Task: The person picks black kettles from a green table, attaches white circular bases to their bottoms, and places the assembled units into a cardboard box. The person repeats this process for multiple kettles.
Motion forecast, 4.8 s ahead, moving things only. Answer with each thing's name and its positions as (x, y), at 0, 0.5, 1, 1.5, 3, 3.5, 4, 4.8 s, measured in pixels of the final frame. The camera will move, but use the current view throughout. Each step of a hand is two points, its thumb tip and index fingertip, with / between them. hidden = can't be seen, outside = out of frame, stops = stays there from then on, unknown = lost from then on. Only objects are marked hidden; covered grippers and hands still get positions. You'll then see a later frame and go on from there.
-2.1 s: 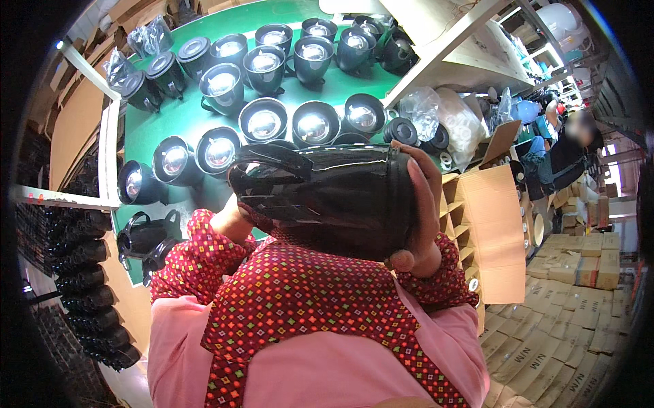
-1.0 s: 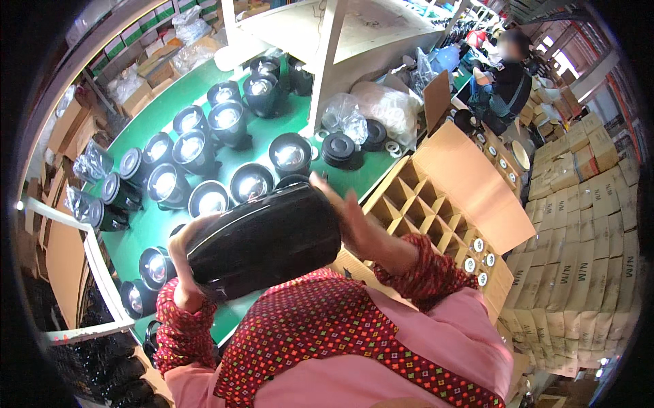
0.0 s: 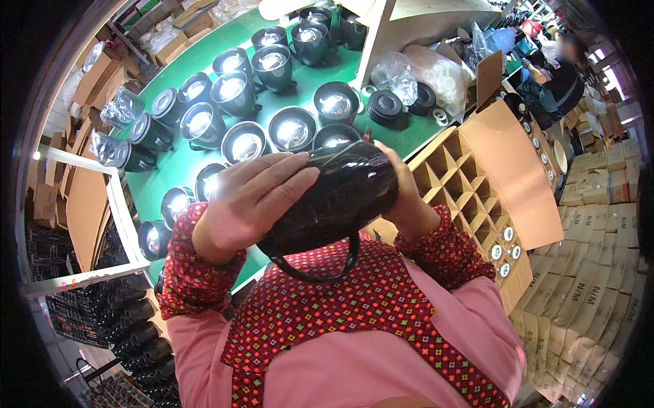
black plastic kettle: (322, 199) (324, 180) (316, 211) (333, 227) (323, 219) (321, 228) (276, 210) (102, 191)
round black kettle base: (388, 173) (402, 166) (383, 202) (417, 212) (410, 181) (426, 175) (375, 143) (68, 207)
left hand: (290, 189)/(299, 159) (261, 174)/(273, 155) (275, 192)/(294, 179) (279, 202)/(306, 187) (240, 211)/(272, 203) (232, 233)/(255, 207) (230, 259)/(190, 204) (118, 220)/(118, 223)
right hand: (387, 143)/(353, 140) (419, 169)/(385, 125) (382, 273)/(357, 185) (364, 279)/(361, 287) (358, 287)/(330, 228) (364, 288)/(342, 209) (301, 261)/(288, 135) (223, 188)/(194, 139)

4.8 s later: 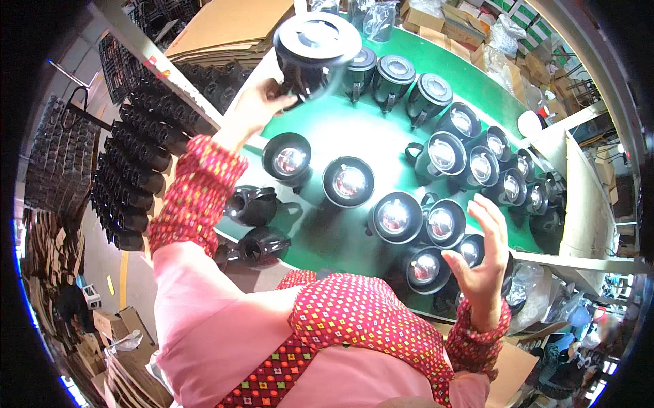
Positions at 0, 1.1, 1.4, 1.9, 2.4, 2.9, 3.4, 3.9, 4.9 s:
black plastic kettle: (312, 59) (306, 63) (295, 56) (328, 71) stops
black plastic kettle: (263, 246) (263, 246) (263, 246) (263, 246) (263, 246) (263, 246) (263, 246) (263, 246) (448, 316)
silver glass flask liner: hidden hidden hidden outside outside outside (462, 333) (437, 275) (447, 324)
round black kettle base: (317, 37) (306, 57) (293, 49) (328, 58) stops
left hand: (295, 96)/(288, 95) (319, 90)/(310, 88) (301, 78)/(306, 69) (380, 46)/(377, 41) (478, 290)/(492, 277) (440, 404)/(487, 387) (429, 360)/(474, 306) (302, 236)/(287, 194) (425, 336)/(466, 272)
right hand: (440, 250)/(471, 204) (454, 307)/(469, 293) (444, 306)/(460, 295) (407, 404)/outside outside outside (460, 341)/(485, 311) (458, 277)/(425, 261) (453, 315)/(441, 296)

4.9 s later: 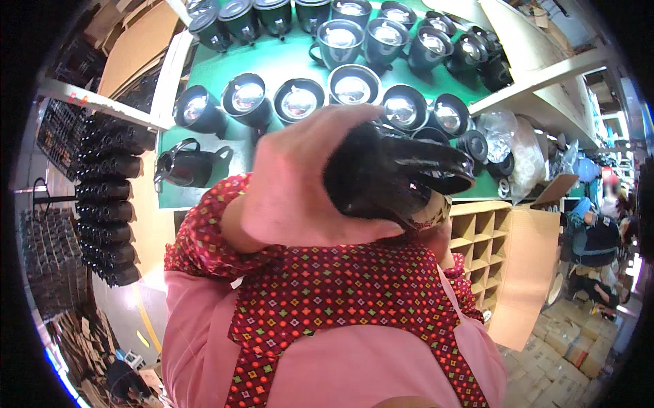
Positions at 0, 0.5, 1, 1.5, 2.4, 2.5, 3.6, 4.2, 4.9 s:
black plastic kettle: (386, 178) (422, 207) (371, 193) (349, 191) (295, 205) (298, 203) (380, 183) (369, 166) (392, 173)
silver glass flask liner: (429, 210) (437, 223) hidden hidden (364, 195) (369, 195) hidden hidden hidden
round black kettle base: (474, 145) (474, 145) (474, 145) (474, 145) (461, 167) (462, 168) (465, 201) (462, 196) (481, 211)
left hand: (377, 221)/(376, 106) (410, 250)/(443, 149) (356, 166)/(386, 149) (343, 153)/(354, 146) (291, 178)/(299, 170) (297, 174)/(305, 166) (354, 146)/(367, 140) (341, 140)/(355, 131) (351, 124)/(373, 120)
right hand: (434, 200)/(412, 183) (438, 219)/(427, 198) (418, 214)/(416, 197) (426, 201)/(434, 203) (450, 164)/(471, 151) (453, 165)/(474, 154) (458, 243)/(484, 161) (477, 215)/(499, 150) (483, 258)/(513, 175)

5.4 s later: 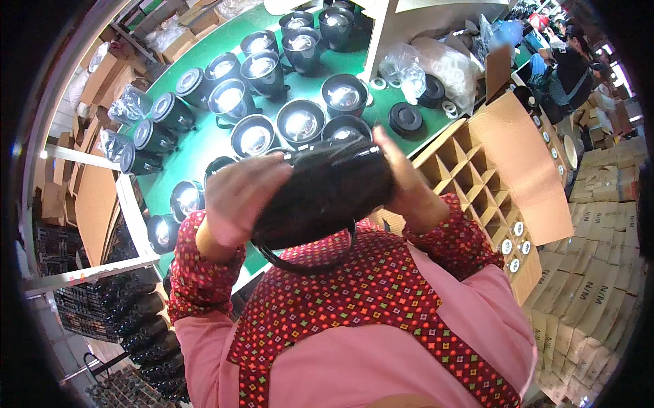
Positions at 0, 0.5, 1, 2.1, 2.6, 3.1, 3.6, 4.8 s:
black plastic kettle: (322, 194) (326, 197) (333, 174) (335, 198) (376, 164) (385, 158) (361, 169) (315, 233)
round black kettle base: (384, 169) (383, 174) (414, 163) (399, 195) (434, 160) (445, 166) (464, 178) (308, 242)
left hand: (280, 191)/(284, 164) (283, 186)/(296, 161) (279, 166)/(280, 142) (285, 172)/(300, 162) (326, 177)/(329, 160) (368, 213)/(345, 155) (279, 182)/(292, 163) (261, 215)/(290, 205)
right hand: (384, 130)/(339, 139) (379, 137)/(339, 144) (416, 147)/(383, 114) (409, 239)/(390, 167) (450, 158)/(422, 129) (451, 152)/(417, 129) (437, 186)/(438, 130) (350, 275)/(321, 245)

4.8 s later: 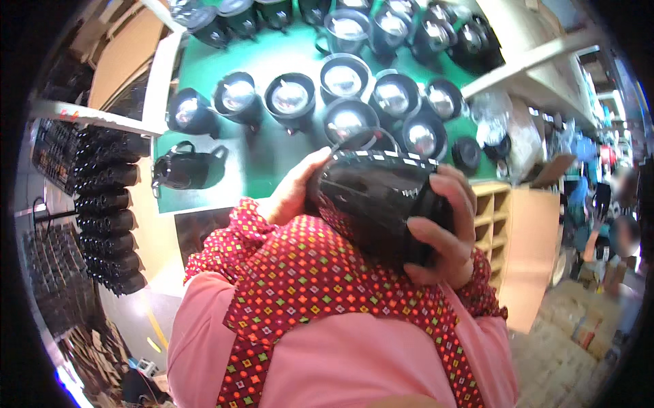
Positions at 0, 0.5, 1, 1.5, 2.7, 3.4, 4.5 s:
black plastic kettle: (380, 204) (365, 154) (306, 111) (156, 47) (195, 45) (185, 32) (197, 32)
silver glass flask liner: (479, 313) (479, 313) (479, 313) (479, 313) (479, 313) (479, 313) (506, 296)
round black kettle base: (434, 219) (409, 152) (301, 89) (147, 39) (191, 40) (182, 24) (189, 24)
left hand: (326, 154)/(355, 163) (292, 163)/(278, 89) (207, 121)/(212, 100) (167, 59)/(166, 65) (209, 57)/(200, 65) (187, 5)/(187, 6) (468, 255)/(501, 228)
right hand: (398, 262)/(406, 224) (363, 198)/(379, 103) (267, 133)/(200, 100) (338, 79)/(333, 40) (386, 135)/(394, 117) (446, 231)/(453, 232) (506, 311)/(507, 310)

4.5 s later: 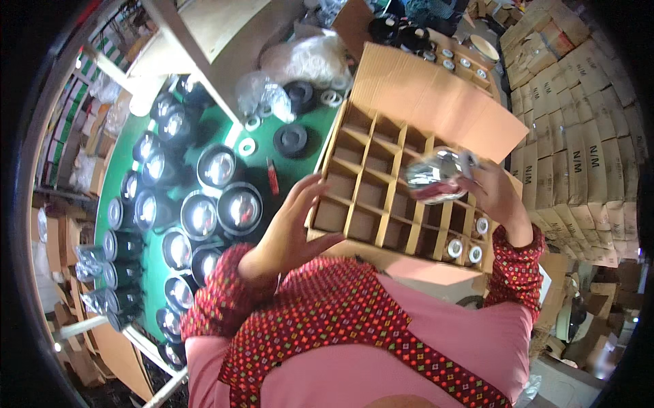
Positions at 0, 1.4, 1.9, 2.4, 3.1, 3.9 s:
black plastic kettle: hidden (219, 372) (217, 300) (257, 261) (277, 276) (247, 298)
silver glass flask liner: (441, 175) (250, 237) (282, 242) (295, 242) (279, 262) (265, 279)
left hand: (335, 240)/(325, 185) (214, 378)/(193, 381) (214, 363)/(144, 335) (253, 314)/(185, 274) (228, 308)/(219, 269) (224, 297)/(223, 282)
right hand: (459, 184)/(461, 179) (258, 216)/(248, 236) (270, 232)/(252, 249) (301, 239)/(280, 236) (299, 240)/(285, 228) (270, 156)/(268, 129)

